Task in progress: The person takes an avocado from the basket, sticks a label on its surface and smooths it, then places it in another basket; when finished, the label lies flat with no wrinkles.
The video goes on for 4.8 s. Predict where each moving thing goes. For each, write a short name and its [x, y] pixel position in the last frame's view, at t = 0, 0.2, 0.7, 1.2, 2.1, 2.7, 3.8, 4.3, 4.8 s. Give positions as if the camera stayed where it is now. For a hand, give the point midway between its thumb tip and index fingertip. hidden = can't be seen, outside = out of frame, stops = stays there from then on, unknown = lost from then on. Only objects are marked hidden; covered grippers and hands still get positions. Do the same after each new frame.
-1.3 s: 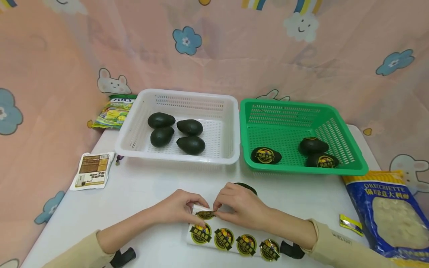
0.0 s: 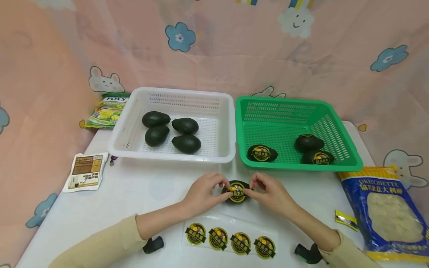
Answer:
dark green avocado: [237, 191] [236, 191] [237, 192] [259, 158] [255, 125] stops
dark green avocado: [186, 144] [186, 144] [186, 144] [186, 144] [186, 144] [186, 144] [198, 137] [238, 181] [234, 196]
round black and yellow label: [237, 193] [236, 191] [236, 191] [254, 157] hidden hidden hidden hidden hidden
left hand: [232, 194] [237, 192] [241, 194] [259, 162] [227, 186] [197, 165] stops
right hand: [248, 191] [244, 193] [255, 177] [263, 171] [240, 178] [173, 125] [195, 138] [234, 179] [233, 196]

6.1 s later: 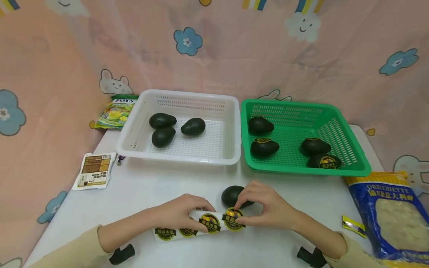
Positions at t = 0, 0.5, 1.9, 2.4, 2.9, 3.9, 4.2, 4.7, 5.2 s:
dark green avocado: [237, 197] [237, 197] [237, 195] [236, 195] [263, 167] [262, 149] stops
dark green avocado: [193, 127] [193, 127] [193, 127] [193, 127] [193, 127] [193, 127] [193, 127] [182, 136] [172, 145]
round black and yellow label: [233, 219] [234, 207] [239, 195] [238, 195] [262, 166] [266, 145] stops
round black and yellow label: [209, 223] [199, 237] stops
round black and yellow label: [188, 231] [177, 232] stops
round black and yellow label: [165, 233] [155, 229] hidden hidden [156, 228] stops
white label backing sheet: [199, 225] [190, 229] stops
left hand: [214, 225] [212, 215] [241, 198] [241, 198] [268, 172] [215, 173] [201, 165] stops
right hand: [238, 215] [238, 200] [247, 197] [254, 183] [267, 173] [234, 179] [196, 127] [185, 130] [171, 142]

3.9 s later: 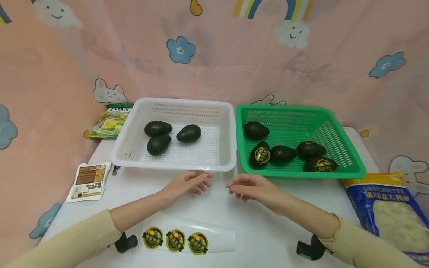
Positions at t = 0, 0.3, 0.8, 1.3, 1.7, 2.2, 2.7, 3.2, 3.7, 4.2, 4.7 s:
dark green avocado: [189, 134] [189, 134] [178, 143] [168, 152] [173, 156] [183, 149] [229, 197] [234, 205] [233, 205] [230, 203] [230, 203]
round black and yellow label: [198, 243] [198, 243] [198, 243] [198, 243] [198, 243] [198, 243] [198, 243] [198, 243] [197, 243] [215, 239] [217, 238]
round black and yellow label: [176, 240] [176, 240] [176, 240] [176, 240] [176, 240] [176, 240] [176, 240] [176, 240] [177, 240] [190, 240] [192, 239]
round black and yellow label: [153, 237] [153, 237] [153, 237] [153, 237] [153, 237] [153, 237] [153, 237] [153, 237] [158, 239] [164, 241] [164, 239]
white label backing sheet: [188, 235] [188, 235] [188, 235] [188, 235] [188, 235] [188, 235] [188, 235] [188, 235] [188, 236] [197, 237] [198, 236]
left hand: [212, 179] [197, 171] [197, 173] [196, 174] [196, 173] [196, 173] [197, 173] [198, 173] [193, 237] [207, 234] [210, 231]
right hand: [230, 185] [190, 133] [180, 137] [167, 149] [168, 158] [179, 151] [224, 195] [231, 205] [227, 203] [218, 232] [219, 233]

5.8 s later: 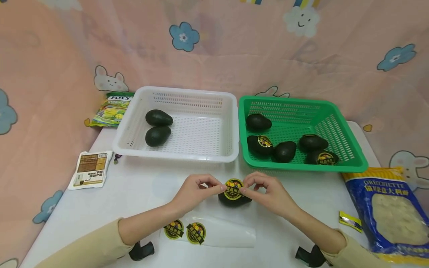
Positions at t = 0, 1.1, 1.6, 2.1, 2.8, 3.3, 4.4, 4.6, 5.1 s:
dark green avocado: [235, 196] [236, 196] [247, 194] [282, 137] [284, 134] stops
dark green avocado: [158, 136] [158, 136] [158, 136] [158, 136] [158, 136] [158, 136] [167, 141] [188, 136] [238, 197]
round black and yellow label: [233, 189] [235, 196] [244, 193] [281, 135] [286, 127] stops
left hand: [226, 190] [238, 196] [252, 194] [286, 134] [216, 174] [192, 164] stops
right hand: [243, 191] [247, 187] [267, 169] [267, 171] [244, 179] [173, 125] [167, 139] [189, 135] [238, 197]

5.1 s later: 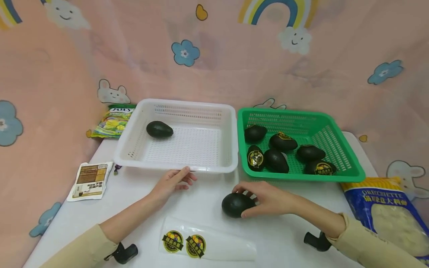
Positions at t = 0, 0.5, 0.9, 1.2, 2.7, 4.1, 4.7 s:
dark green avocado: [239, 205] [239, 198] [238, 195] [237, 193] [237, 193] [239, 195] [260, 188]
round black and yellow label: [196, 246] [196, 243] [208, 233] [218, 228] [233, 198] [237, 194] [257, 185]
round black and yellow label: [173, 241] [176, 240] [184, 230] [192, 227] [200, 254] stops
white label backing sheet: [209, 241] [210, 242] [222, 231] [229, 223] [230, 243] stops
left hand: [193, 174] [194, 238] [206, 229] [216, 217] [225, 196] [241, 197] [266, 190]
right hand: [238, 205] [236, 199] [231, 204] [224, 220] [241, 198] [249, 191] [269, 180]

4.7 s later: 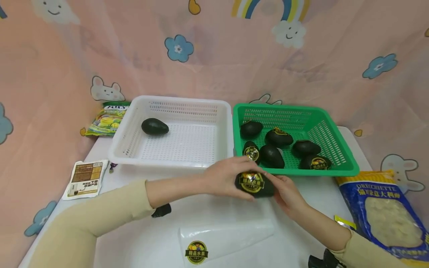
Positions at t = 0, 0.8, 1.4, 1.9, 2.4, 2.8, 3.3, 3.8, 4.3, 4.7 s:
dark green avocado: [255, 184] [278, 163] stops
dark green avocado: [155, 127] [155, 127] [155, 127] [154, 129] [154, 144] [164, 142] [227, 196] [233, 203] [231, 195] [226, 193]
round black and yellow label: [252, 182] [278, 162] stops
round black and yellow label: [196, 252] [196, 252] [196, 252] [196, 252] [196, 252] [196, 252] [196, 252] [196, 252] [198, 243] [209, 224]
white label backing sheet: [227, 240] [227, 240] [227, 240] [227, 240] [227, 240] [227, 240] [227, 240] [227, 240] [231, 238] [226, 227]
left hand: [261, 187] [241, 190] [197, 172] [196, 173] [196, 173] [197, 173] [198, 173] [204, 209] [200, 230] [209, 210]
right hand: [265, 176] [243, 188] [185, 113] [160, 125] [152, 141] [162, 142] [224, 193] [230, 201] [230, 197] [218, 218]

